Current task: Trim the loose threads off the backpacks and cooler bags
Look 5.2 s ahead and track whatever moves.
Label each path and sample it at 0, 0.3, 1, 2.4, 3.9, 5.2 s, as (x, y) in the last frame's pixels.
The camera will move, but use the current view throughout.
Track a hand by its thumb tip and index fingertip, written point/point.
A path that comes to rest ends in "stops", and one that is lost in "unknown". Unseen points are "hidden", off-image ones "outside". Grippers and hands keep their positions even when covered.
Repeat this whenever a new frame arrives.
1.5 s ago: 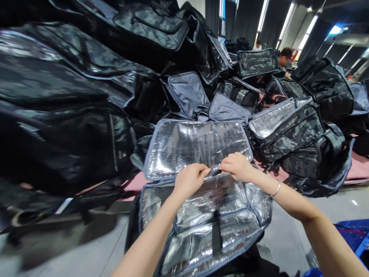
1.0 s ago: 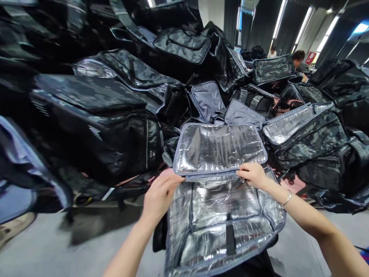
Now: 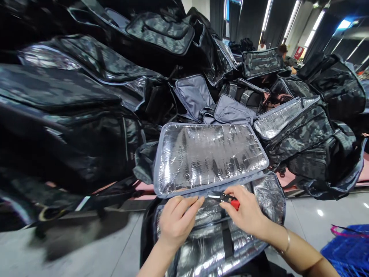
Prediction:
red-handled thread snips: (227, 200) (224, 203) (247, 175) (235, 174) (235, 172) (240, 178)
left hand: (195, 202)/(203, 201) (195, 204)/(203, 204) (196, 206)/(203, 207) (215, 171)/(214, 178) (217, 175)/(213, 185) (218, 176)/(215, 182)
right hand: (225, 202)/(225, 195) (220, 204)/(221, 201) (241, 180)/(240, 171) (239, 171)/(238, 171) (237, 168)/(236, 168) (243, 172)/(243, 174)

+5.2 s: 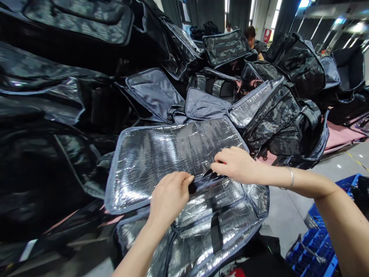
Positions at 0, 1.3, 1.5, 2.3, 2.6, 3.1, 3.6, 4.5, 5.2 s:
camouflage cooler backpack with foil and grey lining: (188, 194) (188, 195) (187, 195) (186, 195) (186, 191) (182, 198) (182, 197) (183, 198) (184, 200)
red-handled thread snips: (212, 172) (204, 174) (204, 174) (210, 173) (235, 185) (230, 189) (228, 198) (233, 201) (221, 206)
left hand: (190, 176)/(190, 183) (190, 176)/(190, 185) (191, 176)/(191, 185) (187, 178)/(191, 182) (195, 185)/(198, 185) (192, 200)/(198, 202) (196, 199)/(199, 206) (197, 204)/(199, 209) (197, 205)/(200, 211)
right hand: (214, 166)/(216, 168) (207, 170)/(210, 170) (206, 171)/(209, 170) (210, 177)/(210, 173) (219, 182)/(225, 187) (217, 182)/(221, 191) (225, 202)/(224, 194) (230, 203)/(230, 199) (218, 210)/(219, 207)

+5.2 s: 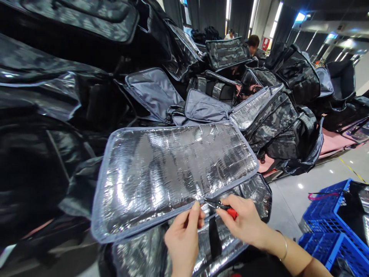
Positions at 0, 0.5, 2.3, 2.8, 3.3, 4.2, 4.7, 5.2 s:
camouflage cooler backpack with foil and grey lining: (184, 202) (183, 201) (187, 181) (205, 192) (204, 195) (199, 182) (195, 170) (194, 162)
red-handled thread snips: (223, 208) (227, 207) (262, 177) (264, 181) (265, 176) (248, 157) (240, 150) (236, 146)
right hand: (220, 212)/(220, 209) (226, 210)/(227, 210) (255, 169)/(256, 178) (256, 176)/(253, 175) (258, 171)/(257, 172) (242, 148)/(245, 153) (233, 141)/(237, 147) (226, 136)/(228, 142)

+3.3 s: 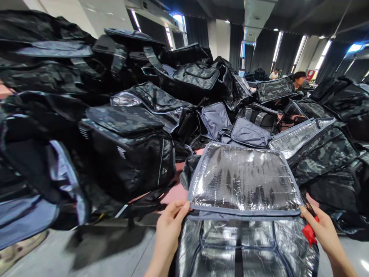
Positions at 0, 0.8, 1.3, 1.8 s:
camouflage cooler backpack with foil and grey lining: (243, 215) (239, 200) (235, 187) (236, 180)
red-handled thread snips: (310, 218) (288, 189) (279, 178) (275, 173)
left hand: (192, 204)/(189, 207) (198, 180)/(195, 175) (197, 170)/(194, 168) (201, 165)/(198, 161)
right hand: (300, 209)/(299, 210) (282, 177)/(284, 183) (272, 167)/(276, 175) (267, 161)/(266, 167)

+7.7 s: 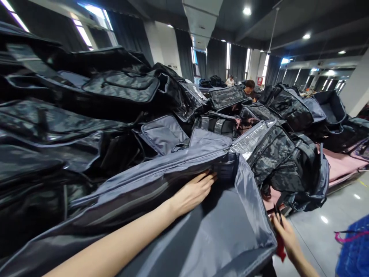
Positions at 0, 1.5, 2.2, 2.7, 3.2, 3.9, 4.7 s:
camouflage cooler backpack with foil and grey lining: (184, 219) (164, 248) (148, 262) (180, 241) (177, 235) (177, 239) (178, 238)
red-handled thread snips: (279, 227) (236, 151) (203, 176) (200, 161) (180, 170) (181, 173) (181, 176)
left hand: (204, 189)/(214, 187) (58, 272)/(98, 250) (18, 252)/(36, 257) (151, 188)/(159, 187) (161, 183)/(159, 192) (163, 183)/(163, 189) (165, 191)/(166, 194)
right hand: (274, 211)/(271, 214) (229, 153)/(232, 157) (200, 177)/(195, 180) (191, 174)/(200, 172) (185, 169)/(181, 163) (192, 167)/(195, 168) (188, 174)/(180, 171)

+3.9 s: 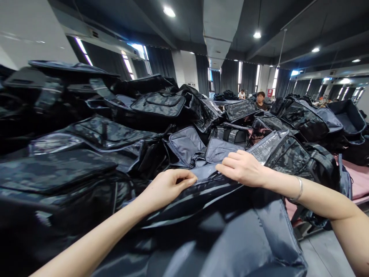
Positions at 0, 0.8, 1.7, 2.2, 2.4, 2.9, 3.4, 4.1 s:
camouflage cooler backpack with foil and grey lining: (210, 227) (210, 227) (215, 226) (217, 227) (217, 228) (213, 234) (212, 237) (212, 237)
red-handled thread snips: (210, 174) (210, 177) (222, 172) (221, 175) (220, 176) (209, 177) (209, 179) (210, 182)
left hand: (199, 180)/(197, 186) (201, 186)/(198, 190) (209, 186)/(209, 181) (213, 186)/(211, 188) (212, 187)/(210, 191) (197, 189)/(192, 196) stops
right hand: (221, 168)/(222, 170) (216, 176)/(209, 173) (228, 166)/(222, 166) (225, 171)/(222, 169) (224, 173)/(223, 172) (216, 172)/(211, 171) (215, 177)/(215, 177) (215, 179)/(209, 176)

